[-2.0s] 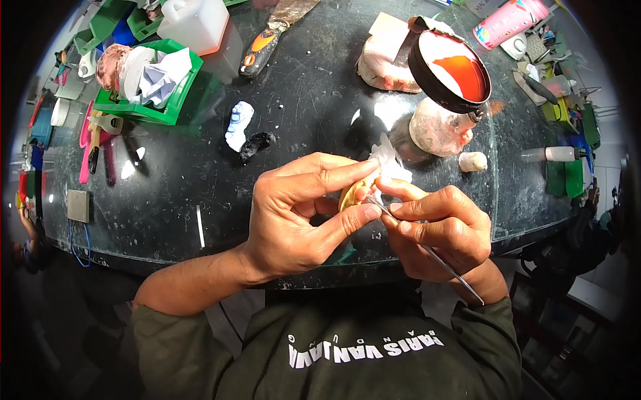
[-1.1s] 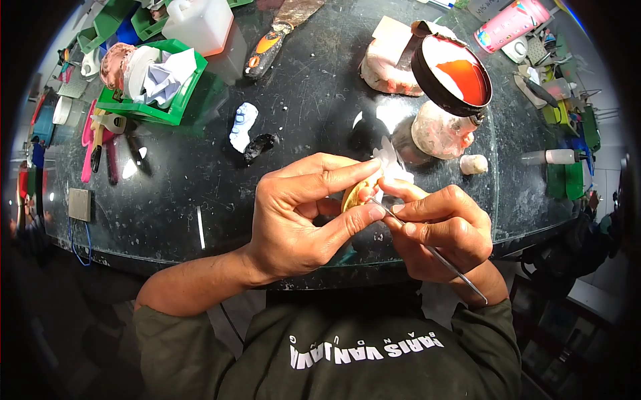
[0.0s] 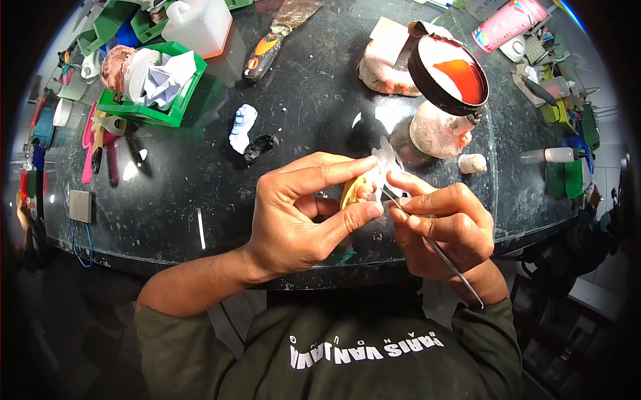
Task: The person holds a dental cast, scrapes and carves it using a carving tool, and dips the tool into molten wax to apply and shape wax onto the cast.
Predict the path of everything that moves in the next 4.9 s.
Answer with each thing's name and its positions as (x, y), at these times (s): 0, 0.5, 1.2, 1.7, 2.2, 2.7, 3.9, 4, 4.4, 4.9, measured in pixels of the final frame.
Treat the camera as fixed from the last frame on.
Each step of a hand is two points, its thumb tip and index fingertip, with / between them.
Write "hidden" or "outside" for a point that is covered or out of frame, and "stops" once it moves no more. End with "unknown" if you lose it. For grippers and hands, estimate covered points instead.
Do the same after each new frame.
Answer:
metal wax carving tool: (435, 246) (450, 240) (435, 245) (434, 245) (435, 247) (433, 246) (443, 242) (442, 242) (440, 243) (445, 239)
left hand: (370, 211)/(376, 162) (375, 217)/(373, 165) (374, 216)/(372, 178) (374, 217)/(372, 177) (375, 217)/(372, 179) (375, 217)/(374, 179) (378, 221)/(376, 178) (377, 220)/(375, 177) (375, 219)/(374, 179) (376, 218)/(374, 172)
right hand: (398, 209)/(414, 221) (405, 214)/(430, 220) (394, 217)/(415, 228) (393, 218)/(413, 228) (393, 219)/(411, 230) (390, 218)/(412, 231) (397, 222)/(421, 228) stops

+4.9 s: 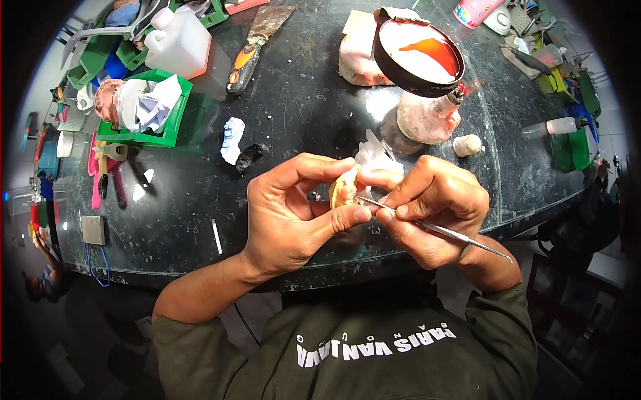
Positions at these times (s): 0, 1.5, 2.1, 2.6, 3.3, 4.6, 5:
metal wax carving tool: (435, 228) (438, 213) (434, 226) (432, 228) (434, 229) (429, 231) (429, 232)
left hand: (362, 213)/(353, 168) (363, 203)/(357, 147) (363, 212)/(349, 166) (359, 208)/(346, 168) (363, 210)/(345, 171) (364, 214)/(344, 176) (363, 210)/(351, 176)
right hand: (383, 212)/(405, 217) (386, 196)/(407, 200) (384, 203)/(410, 211) (383, 203)/(409, 214) (382, 209)/(408, 213) (380, 215)/(404, 217) (379, 214)/(405, 217)

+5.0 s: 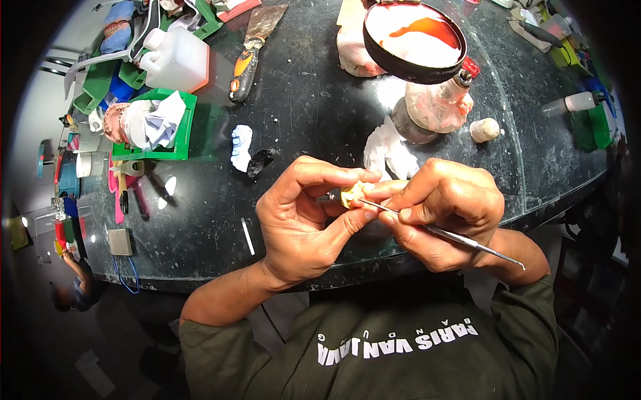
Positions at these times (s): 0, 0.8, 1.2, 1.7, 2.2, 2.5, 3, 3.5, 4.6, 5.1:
yellow dental cast with pink wax: (353, 195) (353, 195) (353, 195) (354, 194) (355, 193) (354, 192) (358, 186) (363, 187) (369, 192) (369, 193)
metal wax carving tool: (442, 232) (442, 231) (442, 231) (444, 226) (448, 223) (444, 227) (450, 236) (460, 222) stops
left hand: (372, 211)/(355, 177) (374, 211)/(353, 177) (374, 213)/(355, 177) (373, 212)/(360, 175) (368, 207)/(364, 171) (368, 206)/(364, 171) (363, 202)/(355, 143) (370, 206)/(361, 160) (373, 212)/(371, 188) (373, 212)/(372, 190)
right hand: (389, 215)/(415, 218) (388, 213)/(420, 217) (388, 213)/(421, 216) (388, 211)/(420, 212) (391, 204)/(419, 209) (387, 212)/(414, 215) (396, 210)/(415, 214) (408, 196)/(426, 202) (406, 203)/(431, 213) (403, 206)/(433, 214)

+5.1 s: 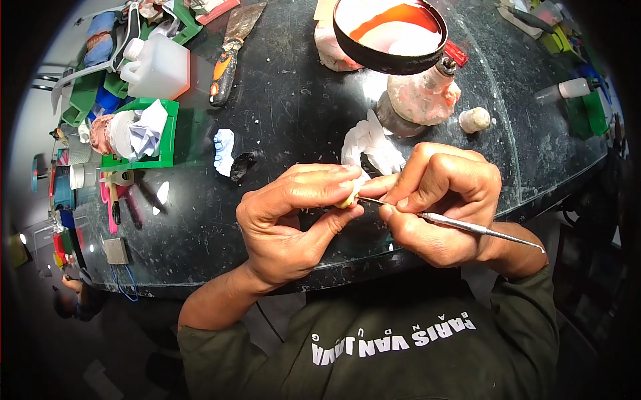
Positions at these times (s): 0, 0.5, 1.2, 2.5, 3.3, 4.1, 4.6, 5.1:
yellow dental cast with pink wax: (351, 193) (351, 194) (341, 190) (342, 198) stops
metal wax carving tool: (452, 222) (452, 225) (445, 234) (428, 229) (429, 224) (429, 227) (428, 235) (423, 236)
left hand: (356, 212)/(352, 190) (359, 213)/(353, 191) (351, 207)/(345, 151) (351, 213)/(345, 176) (350, 214)/(350, 181) (348, 215)/(349, 175) (349, 210)/(344, 177) (351, 215)/(335, 185)
right hand: (387, 206)/(418, 213) (388, 210)/(419, 215) (386, 209)/(412, 218) (377, 214)/(399, 217) (374, 211)/(397, 214) (375, 214)/(400, 215) (374, 216)/(399, 217) (373, 220)/(396, 221)

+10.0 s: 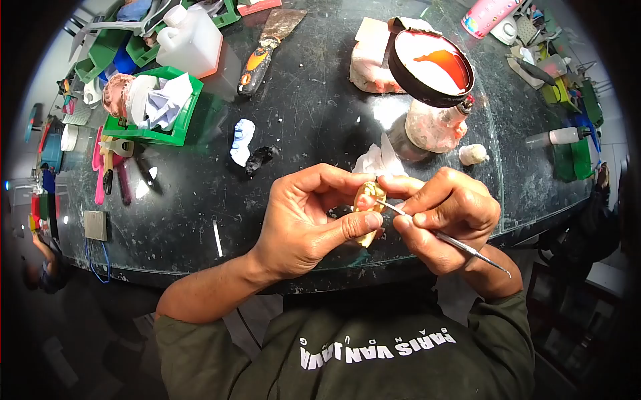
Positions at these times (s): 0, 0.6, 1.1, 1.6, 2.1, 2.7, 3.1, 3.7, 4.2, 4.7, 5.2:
yellow dental cast with pink wax: (369, 208) (368, 209) (366, 208) (364, 206) (358, 195) (361, 192) (362, 191) (360, 194) (360, 195) (363, 191) (359, 186)
metal wax carving tool: (444, 237) (438, 235) (435, 249) (433, 253) (447, 230) (455, 226) (451, 225) (451, 221) (450, 218) (453, 210) (447, 224)
left hand: (373, 221)/(368, 188) (375, 219)/(371, 183) (368, 220)/(370, 180) (369, 222)/(368, 179) (369, 210)/(364, 162) (371, 213)/(367, 162) (373, 215)/(362, 162) (370, 217)/(363, 170) (373, 218)/(365, 171) (368, 204)/(358, 156) (362, 196)/(357, 143)
right hand: (398, 219)/(418, 223) (393, 216)/(413, 217) (392, 225)/(407, 228) (386, 226)/(403, 229) (398, 211)/(420, 219) (403, 213)/(423, 219) (397, 211)/(415, 217) (396, 211)/(417, 217) (395, 210)/(413, 217) (402, 197)/(415, 200) (397, 206)/(410, 196)

